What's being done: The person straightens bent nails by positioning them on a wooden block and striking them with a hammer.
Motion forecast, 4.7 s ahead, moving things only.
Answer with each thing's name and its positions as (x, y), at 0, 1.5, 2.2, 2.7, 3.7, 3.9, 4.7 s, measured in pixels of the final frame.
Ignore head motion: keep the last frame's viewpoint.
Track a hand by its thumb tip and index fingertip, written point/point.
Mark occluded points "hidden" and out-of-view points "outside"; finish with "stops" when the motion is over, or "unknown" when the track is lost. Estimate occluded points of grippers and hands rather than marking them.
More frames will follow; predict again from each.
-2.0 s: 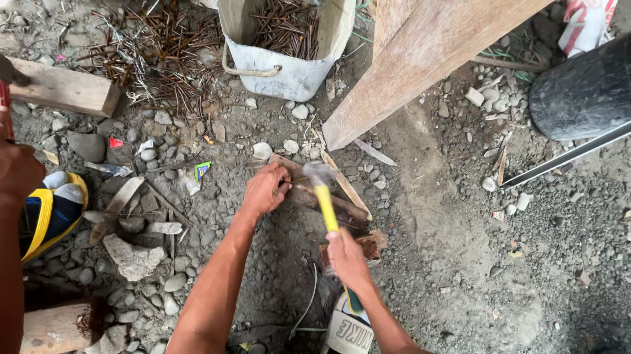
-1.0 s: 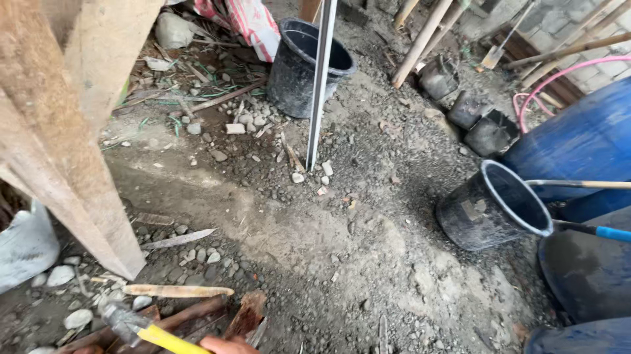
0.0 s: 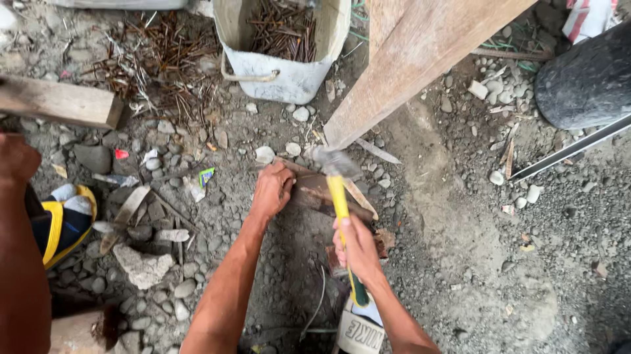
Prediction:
yellow-handled claw hammer: (342, 214) (388, 212) (341, 206) (384, 226) (357, 220) (324, 227) (330, 231)
rusty nail: (304, 177) hidden hidden hidden (290, 179) (289, 182) (296, 185)
right hand: (345, 221)/(336, 229) (376, 224)/(358, 227) (341, 212)/(335, 225) (374, 239)/(357, 243) (352, 237)/(339, 246) (332, 231)/(327, 244) (333, 233)/(325, 245)

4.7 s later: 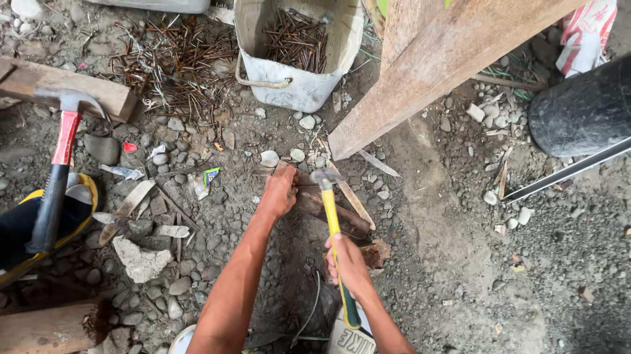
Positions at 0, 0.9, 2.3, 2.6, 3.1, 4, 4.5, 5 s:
yellow-handled claw hammer: (334, 231) (338, 235) (356, 218) (354, 214) (350, 219) (335, 223) (336, 217) (343, 222)
rusty nail: (303, 185) (305, 187) (309, 177) (307, 174) (308, 177) (306, 183) (307, 177) (311, 170)
left hand: (293, 190)/(295, 175) (293, 187)/(293, 183) (291, 180)/(295, 174) (290, 180)/(291, 176) (291, 178)/(294, 175) (293, 179)/(297, 171) (292, 174)/(297, 169) (298, 175)/(299, 170)
right hand: (338, 234)/(328, 245) (338, 234)/(331, 247) (353, 226)/(341, 234) (355, 226)/(342, 236) (353, 229)/(339, 240) (340, 223)/(333, 235) (341, 219)/(334, 232) (344, 225)/(335, 238)

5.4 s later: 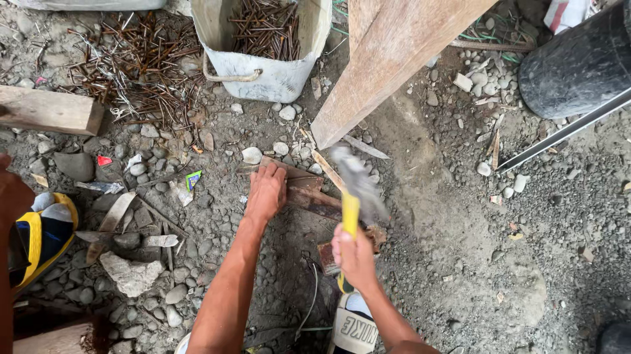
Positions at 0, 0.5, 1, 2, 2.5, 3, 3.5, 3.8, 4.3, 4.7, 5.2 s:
yellow-handled claw hammer: (350, 216) (333, 228) (335, 222) (335, 228) (353, 211) (340, 211) (338, 220) (330, 223) (330, 227) (350, 220) (343, 221)
right hand: (341, 231)/(333, 237) (335, 227)/(329, 238) (336, 224)/(330, 238) (335, 232)/(329, 246) (352, 228)/(340, 237) (341, 220)/(332, 233) (339, 228)/(329, 240) (331, 224)/(324, 238) (331, 233)/(324, 243) (345, 233)/(334, 242) (340, 232)/(330, 244)

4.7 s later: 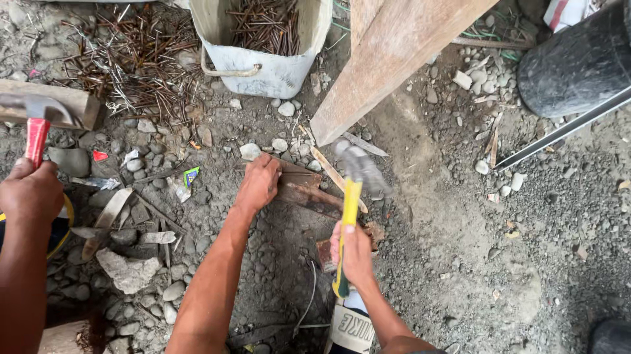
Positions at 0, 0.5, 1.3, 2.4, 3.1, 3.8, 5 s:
yellow-handled claw hammer: (349, 213) (342, 215) (341, 211) (319, 215) (317, 213) (310, 216) (324, 231)
rusty nail: (295, 173) (293, 175) (295, 173) (285, 166) (280, 164) (278, 171) hidden
left hand: (273, 181)/(276, 169) (273, 187)/(277, 169) (277, 176)/(278, 168) (274, 168)/(275, 163) (270, 171)/(273, 161) (268, 171)/(268, 168) (173, 105)/(166, 100)
right hand: (344, 226)/(332, 235) (339, 225)/(329, 237) (341, 226)/(327, 235) (323, 217)/(319, 230) (317, 214)/(316, 232) (315, 218)/(313, 231) (321, 237)/(317, 247)

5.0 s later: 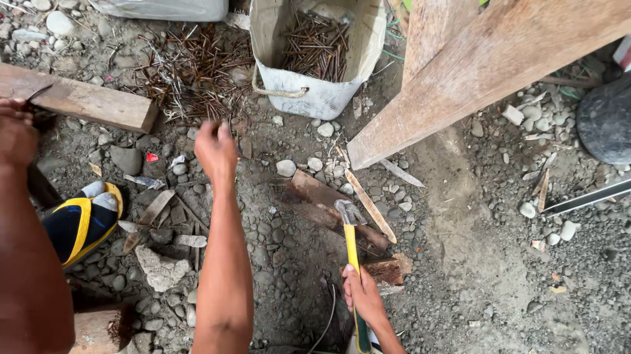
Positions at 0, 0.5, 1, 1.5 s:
yellow-handled claw hammer: (353, 261) (351, 260) (414, 262) (465, 348)
short reddish-brown wood block: (382, 273) (382, 273) (442, 234) (455, 266)
left hand: (226, 125)/(220, 119) (228, 135)/(224, 134) (232, 109)/(221, 107) (236, 137)/(227, 135)
right hand: (350, 267)/(344, 276) (339, 276)/(339, 270) (412, 281)/(420, 269) outside

